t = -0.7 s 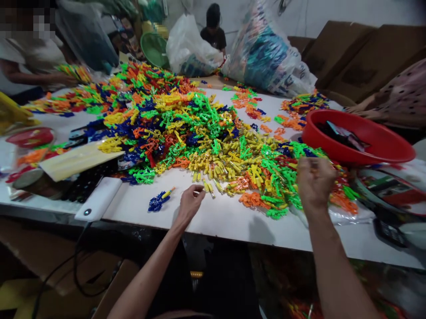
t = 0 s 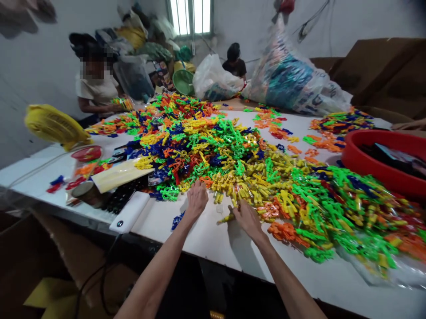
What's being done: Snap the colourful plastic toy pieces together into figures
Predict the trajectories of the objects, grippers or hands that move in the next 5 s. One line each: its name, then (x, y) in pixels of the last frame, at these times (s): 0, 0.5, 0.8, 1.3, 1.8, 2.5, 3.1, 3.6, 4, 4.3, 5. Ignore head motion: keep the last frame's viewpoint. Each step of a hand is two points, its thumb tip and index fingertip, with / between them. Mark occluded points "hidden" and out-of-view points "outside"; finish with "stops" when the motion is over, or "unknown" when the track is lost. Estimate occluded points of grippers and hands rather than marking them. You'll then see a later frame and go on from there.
orange plastic toy piece: (205, 183) (207, 194) (219, 216) (225, 219) (227, 221) (283, 198) hidden hidden hidden hidden hidden
green plastic toy piece: hidden hidden hidden hidden hidden hidden (226, 207) (240, 225) (244, 230) (244, 231) hidden
handful of yellow pegs: hidden (237, 215) (246, 223) (251, 230) (254, 240) (257, 224) (260, 212) (252, 216) (258, 225) (256, 223) (252, 223)
left hand: (203, 191)/(207, 189) (211, 193)/(210, 193) (222, 208)/(220, 209) (227, 213)/(226, 213) (228, 215)/(228, 215) (229, 199)/(228, 199) (228, 201)/(225, 203) (243, 218)/(238, 218) (249, 232)/(245, 226) (248, 234)/(245, 228) (203, 192)/(202, 187)
right hand: (236, 208)/(236, 210) (236, 215)/(238, 216) (242, 216)/(243, 223) (244, 223)/(243, 222) (245, 226)/(243, 223) (302, 208)/(305, 209) (264, 189)/(264, 197) (249, 210)/(249, 216) (257, 219)/(257, 224) (256, 223)/(255, 227) unknown

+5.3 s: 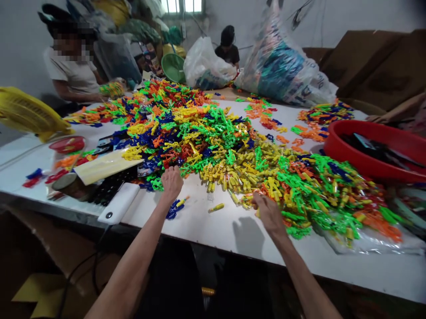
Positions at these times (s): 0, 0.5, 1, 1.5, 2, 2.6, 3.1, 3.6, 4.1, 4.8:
yellow plastic toy piece: hidden (184, 176) (228, 220) (230, 220) (229, 222) (297, 182) hidden hidden hidden hidden
green plastic toy piece: hidden hidden hidden hidden hidden (161, 186) (176, 192) (211, 223) (216, 225) (265, 185)
yellow plastic peg: (216, 207) (216, 207) (216, 207) (216, 207) (216, 207) (216, 207) (214, 206) (223, 213) (226, 222) (279, 191)
left hand: (176, 176)/(179, 172) (187, 184)/(187, 184) (229, 221)/(227, 223) (231, 223)/(230, 224) (231, 223)/(229, 224) (179, 197)/(184, 191) (182, 194)/(181, 194) (217, 224)/(215, 224) (223, 229)/(219, 229) (213, 194)/(212, 190)
right hand: (256, 192)/(253, 204) (236, 204)/(237, 210) (235, 209)/(236, 211) (238, 212)/(238, 212) (237, 213)/(237, 213) (306, 182)/(313, 178) (221, 209)/(218, 211) (221, 214)/(224, 207) (227, 224)/(229, 220) (274, 189)/(279, 187)

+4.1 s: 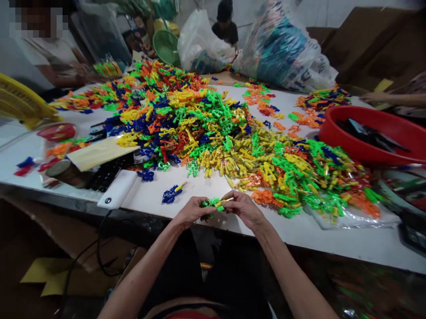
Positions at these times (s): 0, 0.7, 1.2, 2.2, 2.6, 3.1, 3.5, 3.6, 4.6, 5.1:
green plastic toy piece: (212, 206) (259, 168) hidden hidden hidden hidden hidden hidden hidden hidden
green plastic toy piece: hidden hidden (192, 172) (222, 190) (221, 191) (218, 192) hidden hidden hidden hidden
blue toy figure with yellow peg: (172, 193) (172, 193) (172, 193) (172, 193) (172, 193) (172, 193) (177, 183) (189, 183) (246, 184) (306, 179)
yellow plastic peg: (222, 203) (272, 174) hidden hidden hidden hidden hidden hidden hidden hidden
left hand: (219, 209)/(215, 210) (209, 178)/(208, 175) (196, 169)/(194, 163) (222, 188)/(217, 186) (223, 189)/(217, 188) (226, 189)/(215, 186) (176, 187)/(176, 183) (189, 185)/(187, 179) (236, 177)/(233, 172) (221, 174)/(225, 170)
right hand: (222, 205)/(224, 201) (268, 171)/(272, 170) (230, 180)/(226, 175) (235, 192)/(238, 191) (235, 195)/(235, 193) (230, 193)/(232, 195) (289, 169)/(296, 160) (266, 182)/(271, 169) (240, 179)/(239, 173) (249, 169)/(250, 168)

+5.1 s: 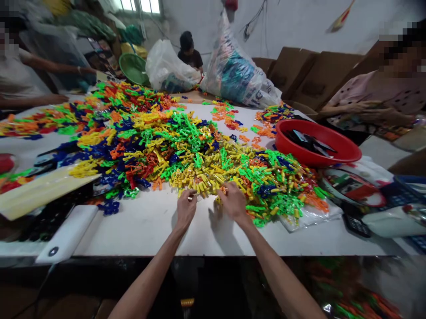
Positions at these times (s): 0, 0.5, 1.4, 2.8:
left hand: (194, 197)/(198, 192) (179, 208)/(182, 205) (186, 202)/(184, 206) (176, 196)/(172, 190)
right hand: (220, 189)/(222, 186) (195, 193)/(197, 191) (192, 210)/(196, 212) (204, 214)/(208, 211)

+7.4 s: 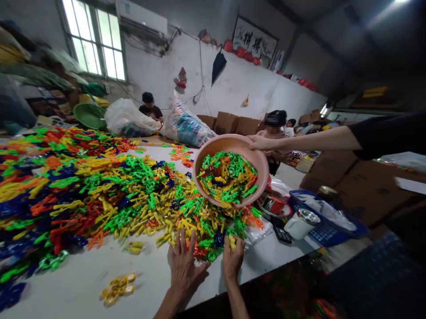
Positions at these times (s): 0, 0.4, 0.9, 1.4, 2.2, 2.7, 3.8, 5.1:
handful of yellow pegs: (232, 242) (223, 239) (223, 239) (223, 239) (223, 241) hidden (221, 257) (201, 259)
left hand: (205, 258)/(195, 232) (207, 254)/(196, 228) (209, 254)/(196, 229) (209, 257)/(198, 230) (204, 251)/(192, 227) (205, 247)/(188, 225) (190, 254)/(185, 238) (129, 298)/(126, 284)
right hand: (228, 235)/(230, 236) (221, 234)/(221, 236) (220, 235)/(220, 237) (220, 235)/(221, 236) (220, 238)/(221, 237) (220, 238)/(219, 236) (218, 253)/(218, 252) (190, 259)/(195, 255)

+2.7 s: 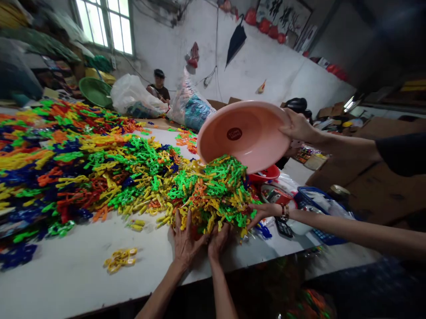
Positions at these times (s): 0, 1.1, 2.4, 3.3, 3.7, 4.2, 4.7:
golden yellow toy piece: (121, 260) (121, 260) (125, 265) (149, 260) (153, 262) hidden hidden
handful of yellow pegs: hidden (219, 242) (199, 242) (170, 252) (175, 248) (199, 217) (150, 243)
left hand: (203, 231)/(188, 210) (189, 237)/(184, 221) (128, 270)/(125, 258) (149, 263)/(149, 256) (155, 264)/(152, 264) (132, 227)/(133, 222) (124, 204)/(124, 200)
right hand: (219, 224)/(219, 223) (217, 238)/(216, 237) (189, 241)/(193, 238) (161, 255)/(165, 257) (163, 255)/(169, 256) (190, 217)/(196, 225) (145, 249)/(148, 251)

